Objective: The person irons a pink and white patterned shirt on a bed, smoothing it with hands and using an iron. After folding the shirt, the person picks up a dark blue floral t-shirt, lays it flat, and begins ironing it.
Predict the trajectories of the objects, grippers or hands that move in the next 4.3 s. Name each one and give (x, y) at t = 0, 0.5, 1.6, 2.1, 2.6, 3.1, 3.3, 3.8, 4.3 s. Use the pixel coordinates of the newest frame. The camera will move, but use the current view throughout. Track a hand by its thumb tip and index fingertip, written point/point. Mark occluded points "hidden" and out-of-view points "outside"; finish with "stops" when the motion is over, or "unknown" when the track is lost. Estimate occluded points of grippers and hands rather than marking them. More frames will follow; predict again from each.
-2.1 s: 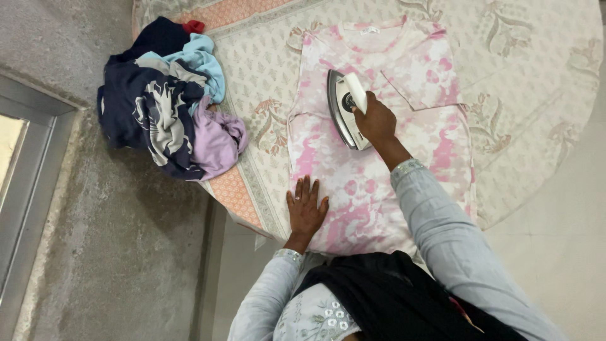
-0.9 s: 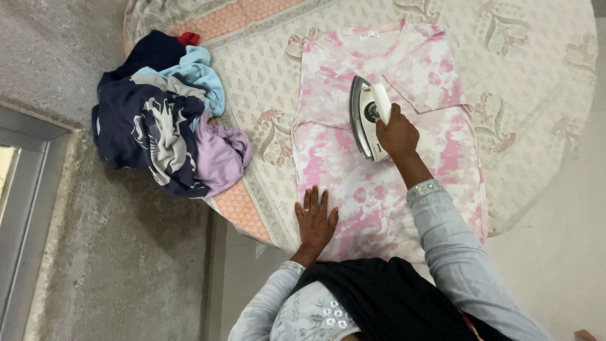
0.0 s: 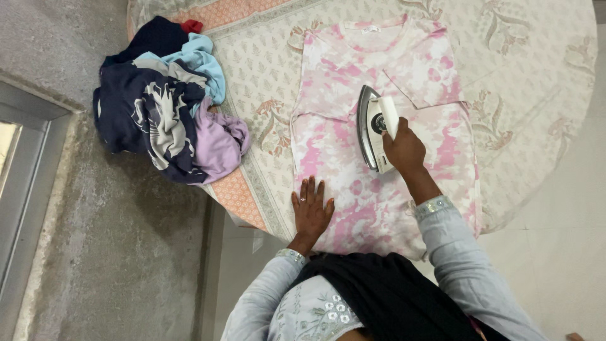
white and chrome clothes iron: (377, 128) (373, 156) (356, 171) (354, 186) (368, 200) (420, 190) (433, 201) (466, 213) (469, 223)
left hand: (332, 201)/(321, 182) (331, 200)/(319, 180) (331, 203)/(314, 183) (331, 207)/(313, 188) stops
right hand: (385, 133)/(401, 122) (378, 162)/(395, 145) (366, 174)/(375, 157) (366, 187)/(372, 167) (380, 202)/(388, 187) (427, 194)/(444, 188) (443, 208)/(460, 203) (473, 217)/(494, 218) (476, 228)/(497, 228)

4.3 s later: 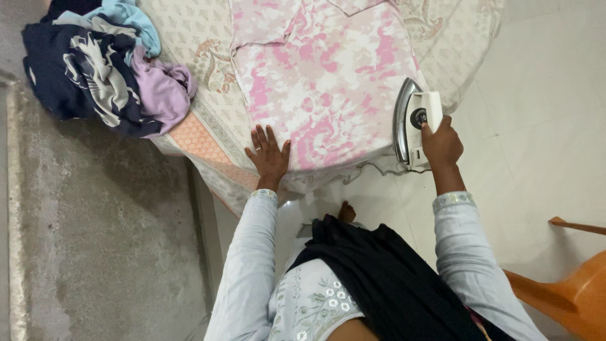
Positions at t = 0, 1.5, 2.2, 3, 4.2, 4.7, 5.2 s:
white and chrome clothes iron: (416, 123) (395, 93) (389, 109) (345, 123) (305, 141) (326, 142) (296, 150)
left hand: (289, 142)/(267, 126) (291, 138)/(269, 122) (289, 141)/(268, 124) (290, 143)/(268, 126) (271, 160)/(260, 142) (272, 162)/(259, 143) (276, 167)/(252, 143)
right hand: (422, 125)/(442, 121) (403, 93)/(422, 89) (394, 112)/(412, 106) (357, 126)/(363, 109) (318, 142)/(317, 123) (338, 143)/(342, 125) (308, 152)/(313, 134)

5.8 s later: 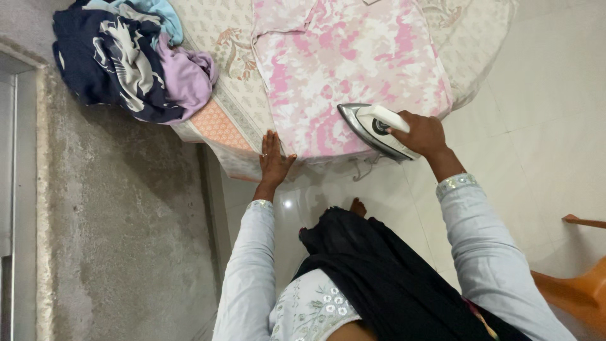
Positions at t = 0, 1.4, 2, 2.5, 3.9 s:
white and chrome clothes iron: (377, 131) (473, 39) (468, 33) (468, 35) (479, 26)
left hand: (295, 157)/(274, 133) (282, 167)/(264, 140) (275, 173)/(256, 145) (281, 171)/(262, 152) (292, 191)/(294, 188)
right hand: (388, 131)/(398, 118) (496, 34)/(493, 45) (494, 22)/(481, 38) (491, 32)/(486, 39) (436, 138)/(436, 143)

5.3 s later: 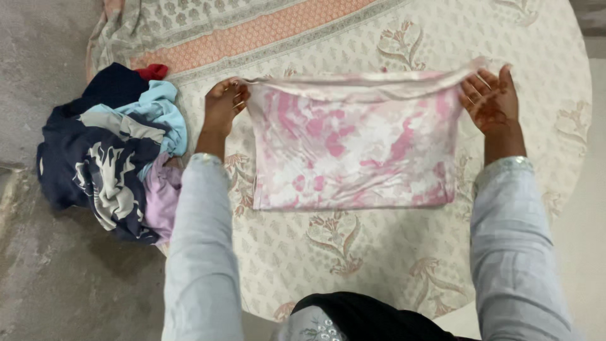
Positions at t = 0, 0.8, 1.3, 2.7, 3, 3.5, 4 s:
pink and white patterned shirt: (354, 142) (344, 133) (347, 131) (351, 127) stops
left hand: (235, 84)/(240, 82) (285, 89)/(285, 71) (277, 65)/(269, 69) (299, 95)/(282, 76) (282, 106)/(263, 92) (272, 169)/(250, 154) (291, 187)/(273, 167)
right hand: (510, 69)/(479, 71) (398, 83)/(408, 63) (407, 61)/(416, 63) (385, 97)/(404, 75) (398, 90)/(420, 71) (420, 150)/(442, 132) (419, 173)/(444, 154)

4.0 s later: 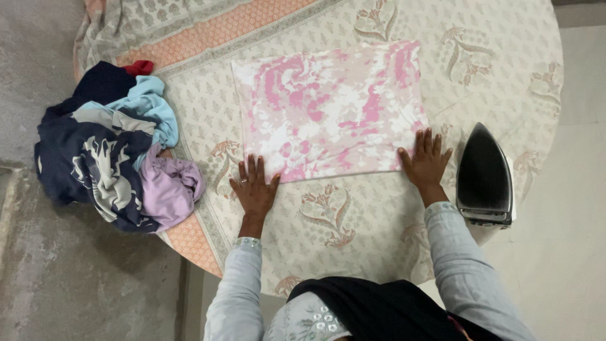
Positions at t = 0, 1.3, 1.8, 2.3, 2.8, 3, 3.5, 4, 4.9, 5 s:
white and chrome clothes iron: (485, 176) (485, 176) (485, 176) (485, 176) (491, 171) (489, 172) (488, 175) (424, 132) (422, 89) (426, 81)
left hand: (278, 175)/(259, 157) (290, 136)/(272, 120) (292, 136)/(274, 120) (295, 137)/(277, 120) (310, 151)/(296, 132) (308, 153)/(295, 136) stops
right hand: (401, 151)/(423, 131) (385, 49)/(402, 28) (370, 71)/(385, 49) (414, 148)/(437, 132) (517, 178)/(517, 178) (508, 187)/(512, 184) (497, 195)/(501, 191) (437, 140)/(455, 132) (430, 89)/(450, 85) (435, 78)/(455, 76)

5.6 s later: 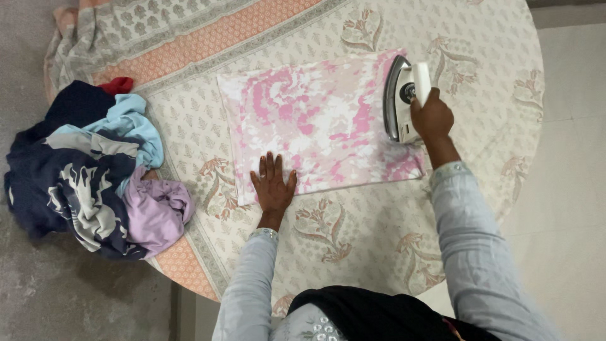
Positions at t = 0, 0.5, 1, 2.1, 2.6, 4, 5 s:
white and chrome clothes iron: (405, 99) (403, 112) (402, 143) (415, 132) (366, 138) (380, 96) (376, 145)
right hand: (414, 102)/(432, 97) (412, 115)/(430, 107) (411, 147)/(429, 138) (423, 133)/(443, 124) (376, 140)/(393, 127) (388, 95)/(405, 87) (387, 145)/(403, 131)

